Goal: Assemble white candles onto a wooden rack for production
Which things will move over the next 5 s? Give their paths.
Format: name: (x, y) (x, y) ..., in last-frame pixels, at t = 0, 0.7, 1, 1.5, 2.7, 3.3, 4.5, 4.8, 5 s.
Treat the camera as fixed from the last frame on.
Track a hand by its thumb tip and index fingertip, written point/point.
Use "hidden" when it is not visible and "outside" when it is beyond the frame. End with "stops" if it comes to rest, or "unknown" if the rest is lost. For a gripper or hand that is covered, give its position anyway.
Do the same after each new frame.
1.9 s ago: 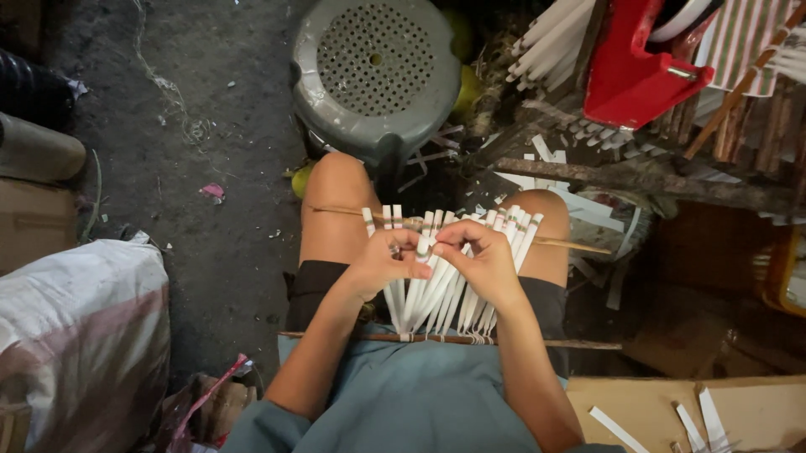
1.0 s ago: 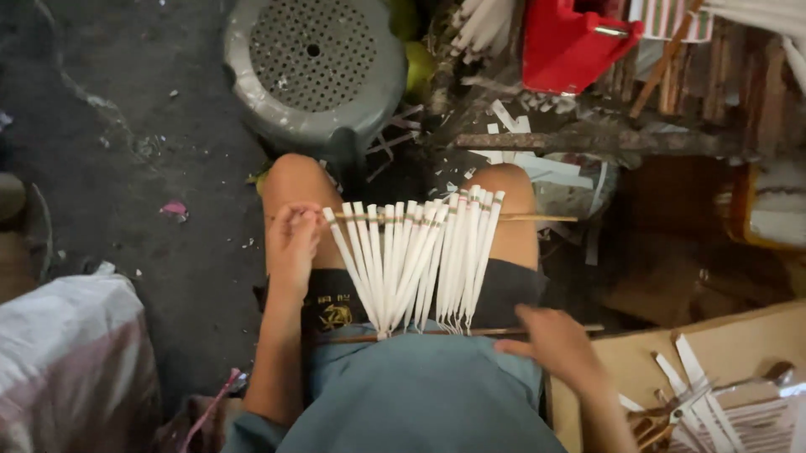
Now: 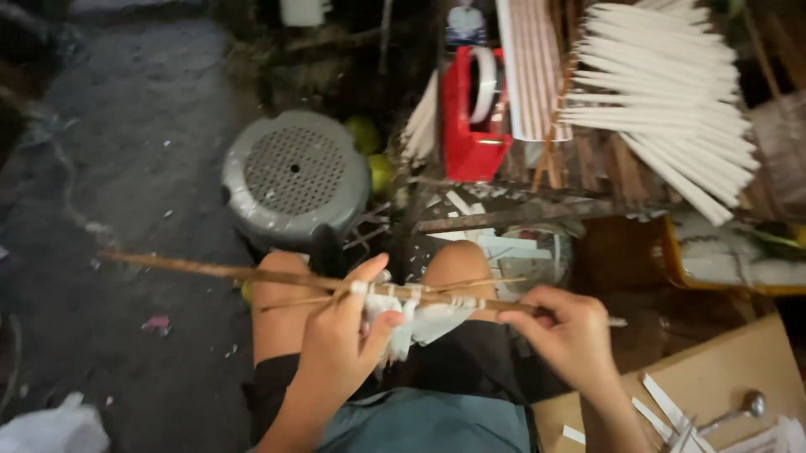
dark wooden stick strung with white candles: (405, 299) (389, 328) (393, 344) (381, 329) (376, 284) (302, 304) stops
light wooden stick strung with white candles: (441, 288) (441, 288) (441, 288) (441, 288) (394, 291) (397, 271) (397, 324) (398, 330) (399, 331)
left hand: (395, 311)/(381, 262) (381, 330)/(388, 304) (390, 343)/(399, 334) (361, 330)/(375, 314) (324, 298)/(326, 296) (297, 257)/(307, 242) (407, 410)/(402, 397) (417, 390)/(407, 401) (415, 406)/(423, 403)
right hand: (501, 316)/(521, 316) (410, 340)/(422, 340) (433, 364)/(427, 342) (559, 341)/(598, 329) (439, 294)/(432, 272) (492, 217)/(498, 220) (497, 222)/(494, 214) (493, 120)/(483, 130) (487, 116)/(497, 147)

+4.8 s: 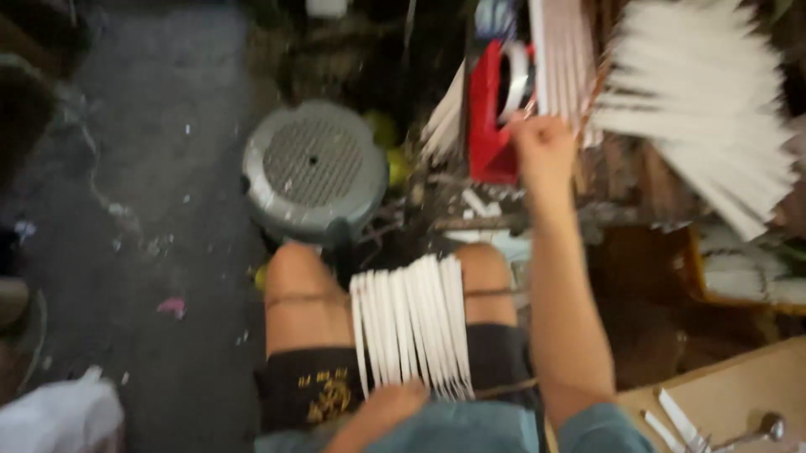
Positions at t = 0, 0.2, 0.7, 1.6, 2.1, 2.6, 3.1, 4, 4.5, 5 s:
light wooden stick strung with white candles: (411, 330) (412, 332) (413, 327) (381, 342) (381, 342) (399, 339) (416, 334) (418, 343) (416, 345) (411, 346)
small green and gold paper strip: hidden hidden hidden hidden hidden (408, 286) (413, 286) (391, 294) (378, 315) (382, 311)
left hand: (426, 390)/(415, 400) (424, 406)/(432, 403) (435, 388)/(433, 398) (355, 279)/(361, 256) (352, 301)/(372, 275) (362, 295)/(369, 301) (395, 335)/(378, 288) (391, 316)/(379, 295) (395, 326)/(383, 311) (389, 329)/(387, 313)
right hand: (519, 124)/(508, 134) (514, 120)/(523, 153) (527, 134)/(550, 110) (424, 326)/(404, 315) (381, 327)/(388, 337) (423, 295)/(426, 309) (422, 291)/(425, 290) (400, 294)/(401, 296) (382, 318)/(391, 311) (385, 325)/(397, 313)

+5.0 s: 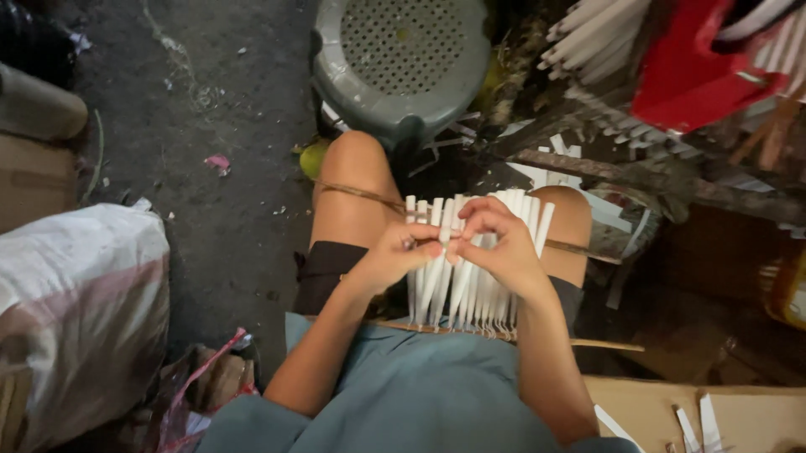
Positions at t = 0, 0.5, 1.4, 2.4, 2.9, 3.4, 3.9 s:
small green and gold paper strip: hidden hidden (447, 227) (462, 217) (442, 229) (434, 242) hidden
left hand: (447, 253)/(449, 237) (442, 209)/(418, 173) (425, 193)/(441, 177) (449, 243)/(450, 217) (459, 243)/(446, 219) (443, 264)/(437, 235) (454, 239)/(463, 227)
right hand: (447, 249)/(464, 240) (490, 245)/(517, 190) (455, 237)/(482, 186) (472, 226)/(479, 212) (447, 233)/(455, 224) (447, 241)/(453, 230) (418, 261)/(430, 200)

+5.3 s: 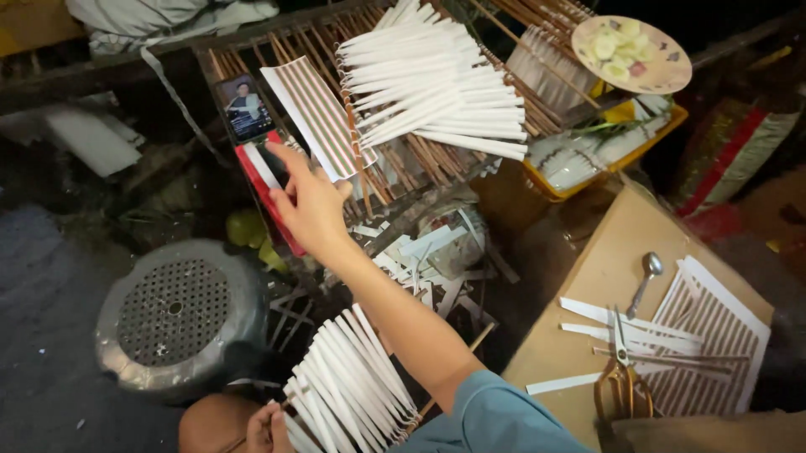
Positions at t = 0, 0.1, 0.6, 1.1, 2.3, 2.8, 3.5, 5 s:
light wooden stick strung with white candles: (350, 384) (353, 379) (347, 392) (347, 392) (331, 394) (348, 388) (340, 396) (289, 448)
small green and gold paper strip: hidden hidden hidden hidden hidden (318, 353) (309, 368) hidden
left hand: (276, 410)/(275, 405) (276, 407)/(277, 404) (280, 409)/(282, 401) (283, 412)/(268, 405) (279, 415)/(278, 405) (318, 407)/(295, 374) (324, 389)/(311, 369) (213, 436)/(215, 399)
right hand: (278, 192)/(269, 148) (284, 199)/(285, 159) (299, 223)/(308, 181) (312, 282)/(303, 237) (320, 379)/(319, 378) (329, 351)/(331, 347) (306, 371)/(312, 361) (259, 447)/(234, 374)

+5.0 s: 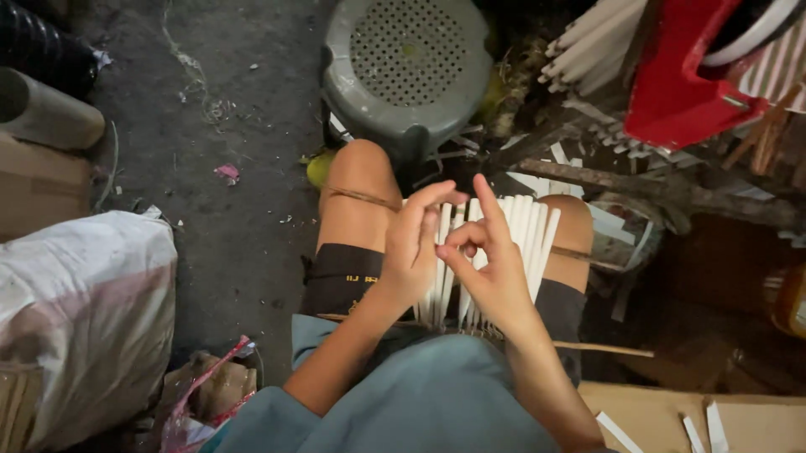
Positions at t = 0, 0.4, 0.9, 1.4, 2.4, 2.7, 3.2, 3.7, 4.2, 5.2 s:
light wooden stick strung with white candles: (460, 279) (483, 269) (485, 268) (486, 270) (493, 256) (514, 240) (479, 254) (490, 258) (494, 258) (475, 264)
floral plate of cucumber slices: outside outside outside outside outside outside outside outside (714, 449) (705, 452)
small green and gold paper strip: hidden (505, 219) (519, 211) (487, 229) hidden hidden hidden hidden hidden hidden
left hand: (428, 210)/(450, 182) (461, 226)/(475, 219) (475, 256)/(498, 214) (495, 250)/(483, 222) (450, 231)/(449, 229) (496, 218)/(494, 217) (450, 229)/(448, 226) (457, 225)/(460, 227) (459, 224)/(465, 226) (445, 229)/(453, 228)
right hand: (435, 251)/(478, 178) (504, 232)/(506, 227) (533, 216)/(532, 208) (490, 234)/(495, 226) outside outside outside outside outside outside

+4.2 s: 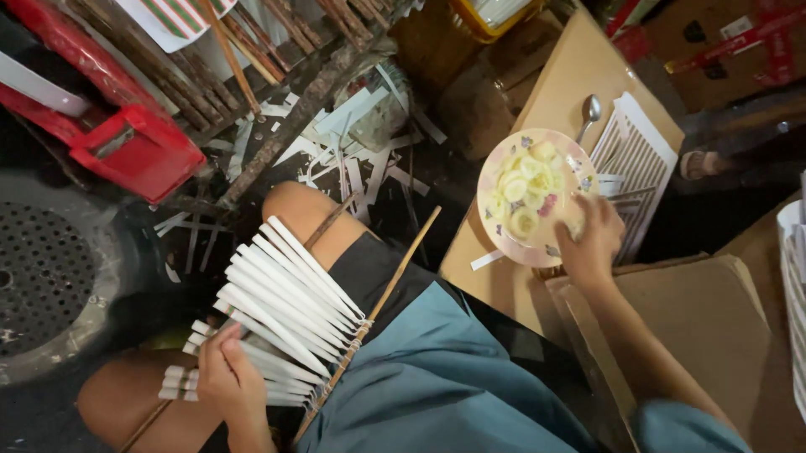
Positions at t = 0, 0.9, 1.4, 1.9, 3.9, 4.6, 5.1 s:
black smartphone: outside outside outside outside (477, 33) (471, 229) (486, 249)
left hand: (223, 340)/(235, 324) (231, 343)/(239, 326) (242, 337)/(244, 322) (240, 341)/(246, 328) (223, 348)/(225, 334) (214, 349)/(214, 339) (215, 351)/(212, 337)
right hand: (559, 221)/(579, 197) (557, 202)/(546, 218) unknown

